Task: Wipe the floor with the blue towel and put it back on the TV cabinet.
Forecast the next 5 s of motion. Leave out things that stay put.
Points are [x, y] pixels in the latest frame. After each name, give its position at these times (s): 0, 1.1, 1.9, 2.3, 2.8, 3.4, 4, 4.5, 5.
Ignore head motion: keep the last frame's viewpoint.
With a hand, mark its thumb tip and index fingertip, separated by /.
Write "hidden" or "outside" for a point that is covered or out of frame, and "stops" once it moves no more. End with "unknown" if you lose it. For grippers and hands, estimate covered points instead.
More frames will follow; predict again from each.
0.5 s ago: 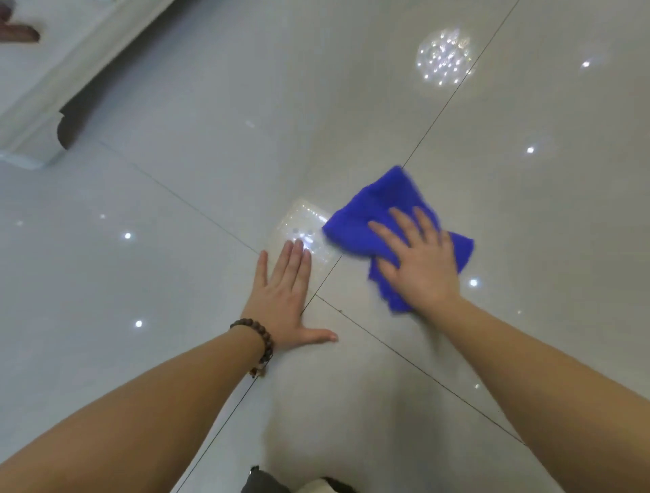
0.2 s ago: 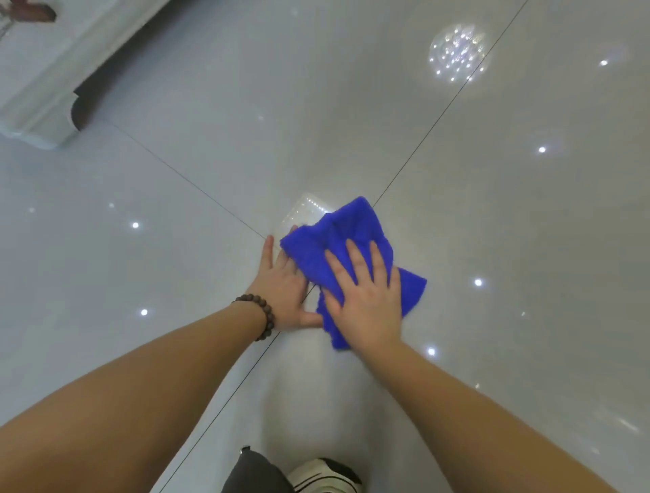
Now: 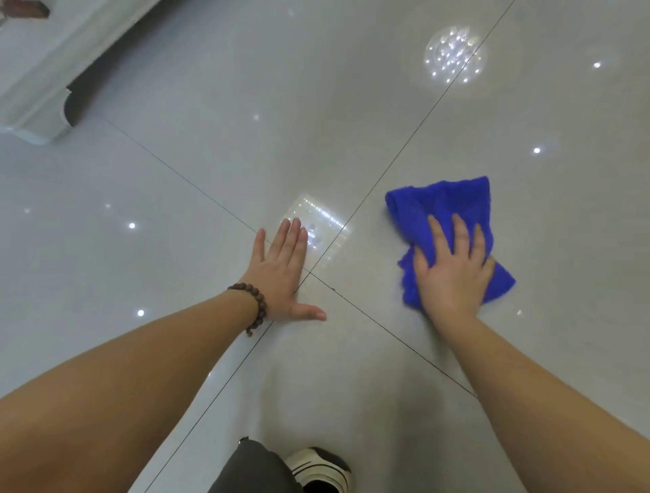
blue towel: [449, 239] outside outside outside [566, 485] outside hidden hidden hidden
left hand: [329, 313]/[299, 227] [608, 371]/[604, 310] outside outside outside unknown
right hand: [418, 252]/[433, 224] outside outside outside [536, 476]/[565, 457] outside unknown

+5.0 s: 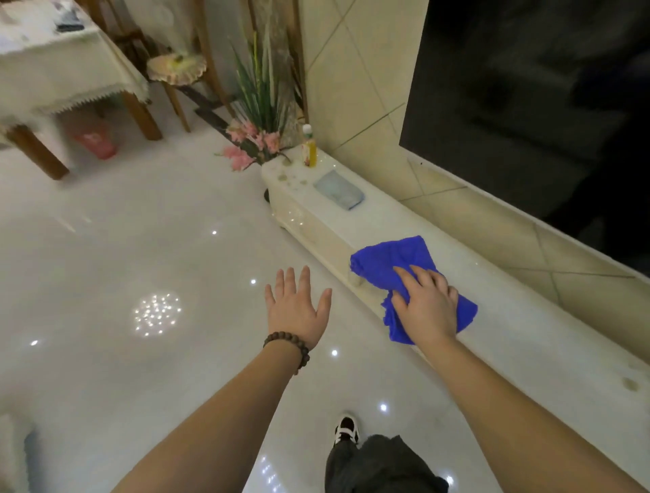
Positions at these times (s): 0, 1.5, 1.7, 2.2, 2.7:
blue towel: [410, 286] [356, 175] [354, 170] [370, 205] [378, 222]
left hand: [325, 286]/[302, 264] [347, 158]/[351, 156] [355, 163]/[366, 160] [355, 181]/[359, 180] [366, 220]/[369, 206]
right hand: [396, 290]/[398, 267] [350, 174]/[357, 170] [361, 161]/[368, 165] [410, 205]/[409, 207] [376, 227]/[392, 225]

